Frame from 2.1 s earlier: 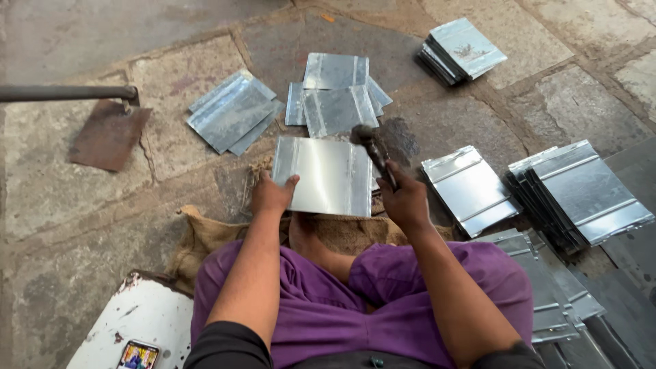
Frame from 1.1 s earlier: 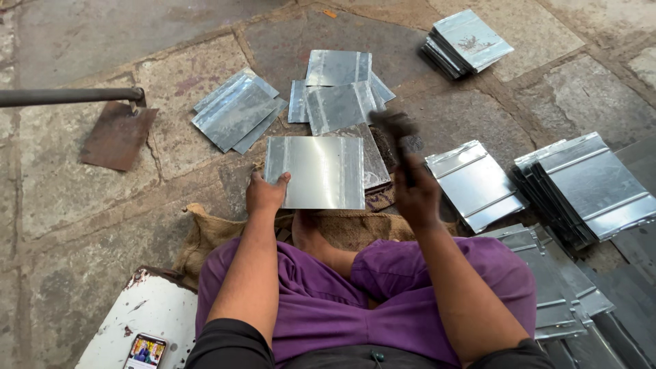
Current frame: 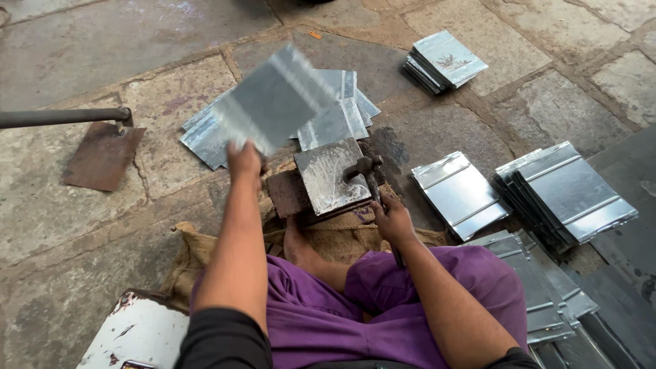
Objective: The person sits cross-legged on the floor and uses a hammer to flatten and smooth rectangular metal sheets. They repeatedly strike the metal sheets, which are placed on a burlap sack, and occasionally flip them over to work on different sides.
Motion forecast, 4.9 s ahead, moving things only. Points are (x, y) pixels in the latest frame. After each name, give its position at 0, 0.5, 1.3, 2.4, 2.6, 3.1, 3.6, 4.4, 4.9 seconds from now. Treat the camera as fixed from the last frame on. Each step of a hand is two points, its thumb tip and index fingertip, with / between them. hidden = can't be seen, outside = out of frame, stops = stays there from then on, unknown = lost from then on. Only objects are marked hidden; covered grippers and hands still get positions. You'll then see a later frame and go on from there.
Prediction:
flat metal sheet with flattened ribs: (274, 100) (334, 104) stops
shiny metal sheet with two raised ribs: (518, 273) (518, 273) (518, 273) (515, 267) (528, 259) (592, 247) outside outside outside
left hand: (251, 142)/(245, 145) (280, 180)/(275, 179) (264, 198)/(255, 193) (269, 192)/(261, 187) (271, 185)/(265, 180) (332, 180)/(329, 173) (302, 214)/(304, 199) (254, 343)/(259, 317) outside
right hand: (373, 201)/(378, 192) (367, 205)/(373, 186) (505, 185)/(505, 189) (522, 238)/(522, 236) (576, 227)/(577, 226) outside outside outside outside

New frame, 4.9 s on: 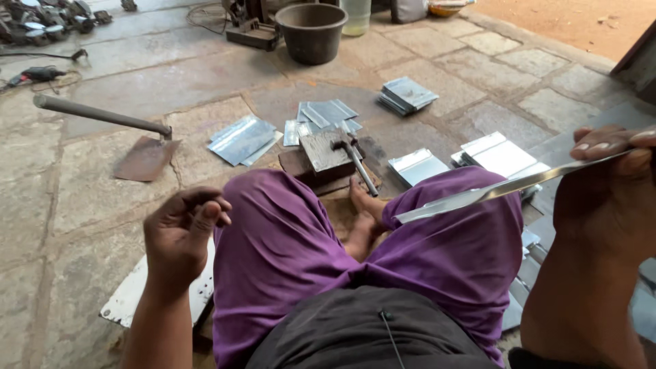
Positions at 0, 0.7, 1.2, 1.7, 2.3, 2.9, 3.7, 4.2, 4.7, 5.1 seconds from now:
ball-peen hammer: (355, 160) (355, 160) (355, 160) (355, 160) (355, 160) (355, 160) (355, 183) (421, 80) (343, 154) (411, 125)
shiny metal sheet with two raised ribs: (512, 187) (536, 191) (527, 177) (537, 173) (373, 142) (332, 162) (289, 179) (288, 175) stops
left hand: (216, 204)/(221, 192) (230, 197)/(235, 189) (227, 196)/(233, 190) (253, 190)/(260, 185) (307, 184)/(313, 192) (290, 177)/(299, 187) (263, 178)/(257, 183) (271, 176)/(250, 179) (272, 176)/(253, 179) (274, 175)/(244, 174)
right hand: (601, 130)/(603, 134) (624, 138)/(623, 142) (621, 123)/(617, 127) (629, 128)/(621, 129) (427, 99)/(423, 100) (369, 132)/(366, 123) (357, 185)/(357, 187) (408, 114)/(410, 104) (351, 170)/(354, 163) (382, 143)/(382, 133)

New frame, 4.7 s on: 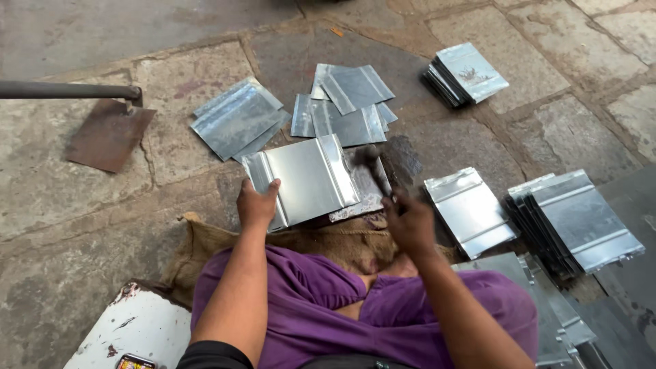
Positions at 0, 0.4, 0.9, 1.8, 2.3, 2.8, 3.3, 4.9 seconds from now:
ball-peen hammer: (379, 178) (503, 200) (520, 165) (380, 180) (381, 194) (416, 194) (418, 196) (504, 181)
left hand: (279, 180)/(255, 178) (282, 181)/(243, 172) (282, 182)/(247, 171) (280, 180)/(245, 172) (280, 180)/(242, 174) (279, 181)/(242, 175) (278, 182)/(242, 176) (284, 183)/(255, 172)
right hand: (385, 199)/(391, 188) (445, 203)/(448, 181) (473, 196)/(477, 178) (383, 199)/(383, 199) (392, 203)/(388, 204) (403, 209)/(400, 204) (405, 213)/(399, 208) (525, 219)/(486, 196)

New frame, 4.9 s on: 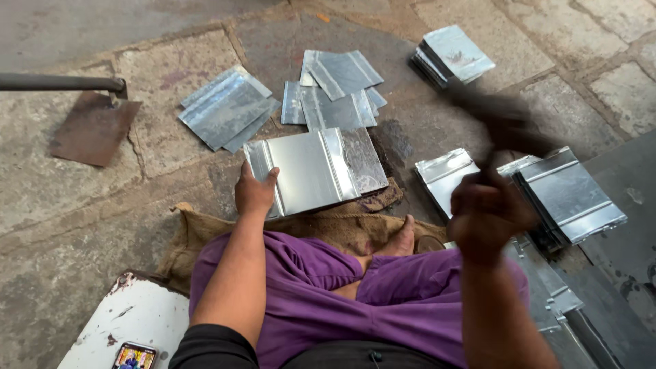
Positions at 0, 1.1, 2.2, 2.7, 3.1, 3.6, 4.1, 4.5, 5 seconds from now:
ball-peen hammer: (494, 152) (379, 158) (403, 171) (575, 204) (435, 124) (379, 160) (362, 167) (398, 133) (365, 140)
shiny metal sheet with two raised ribs: (301, 172) (300, 174) (305, 177) (305, 178) (303, 181) (301, 180) (303, 182) stops
left hand: (278, 170)/(249, 160) (276, 171)/(244, 163) (280, 174)/(248, 167) (281, 176)/(249, 168) (280, 178)/(252, 168) (278, 176)/(246, 165) (278, 180)/(247, 170) (280, 180)/(252, 174) (277, 182)/(252, 177)
right hand: (515, 192)/(477, 171) (387, 182)/(386, 183) (394, 190)/(390, 184) (490, 193)/(479, 175) (422, 169)/(419, 167) (384, 175)/(383, 176) (374, 176)/(376, 181) (394, 158)/(384, 158) (368, 161)/(365, 165)

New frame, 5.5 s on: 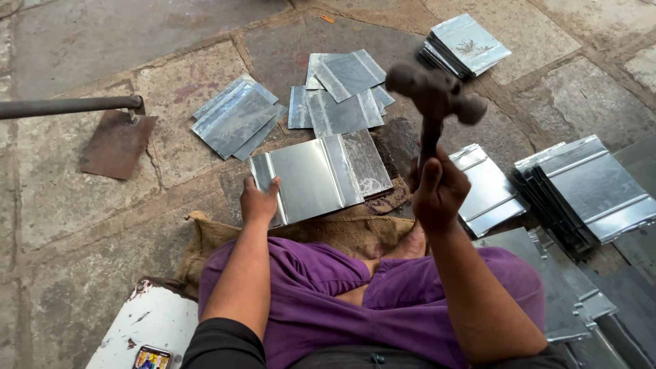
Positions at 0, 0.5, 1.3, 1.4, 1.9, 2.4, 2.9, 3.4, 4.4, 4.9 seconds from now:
ball-peen hammer: (430, 131) (378, 167) (446, 160) (443, 170) (421, 178) (384, 182) (393, 178) (385, 180) (385, 173) (386, 170)
shiny metal sheet with two raised ribs: (306, 180) (314, 177) (334, 175) (336, 171) (301, 172) (297, 170) (297, 169) (299, 172) (303, 174) (304, 174)
left hand: (278, 178)/(255, 178) (286, 176)/(263, 176) (277, 193)/(287, 168) (274, 189)/(271, 164) (279, 176)/(261, 180) (275, 175)/(254, 177) (276, 175)/(256, 178) (278, 177)/(257, 179) stops
right hand: (422, 164)/(411, 166) (389, 184)/(388, 182) (436, 178)/(433, 182) (432, 182)/(433, 183) (418, 198)/(429, 180) (385, 198)/(390, 185) (391, 198)/(393, 185) (386, 198)/(391, 186) (388, 192)/(391, 180) (385, 188)/(390, 174)

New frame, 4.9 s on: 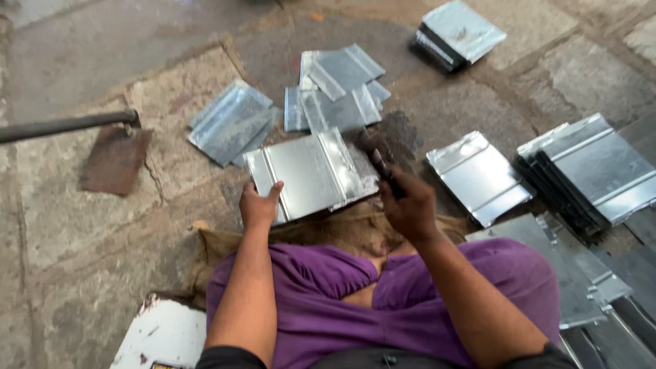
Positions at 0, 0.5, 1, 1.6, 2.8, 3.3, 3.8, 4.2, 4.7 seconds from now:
ball-peen hammer: (382, 166) (383, 156) (388, 155) (403, 160) (380, 185) (386, 187) (376, 187) (407, 169) (403, 164)
right hand: (383, 184)/(387, 170) (385, 180)/(389, 167) (386, 177)/(390, 167) (394, 179)/(398, 169) (385, 201)/(385, 193) (392, 201)/(396, 192) (389, 196)/(391, 182) (401, 184)/(402, 162) (396, 178)/(396, 167)

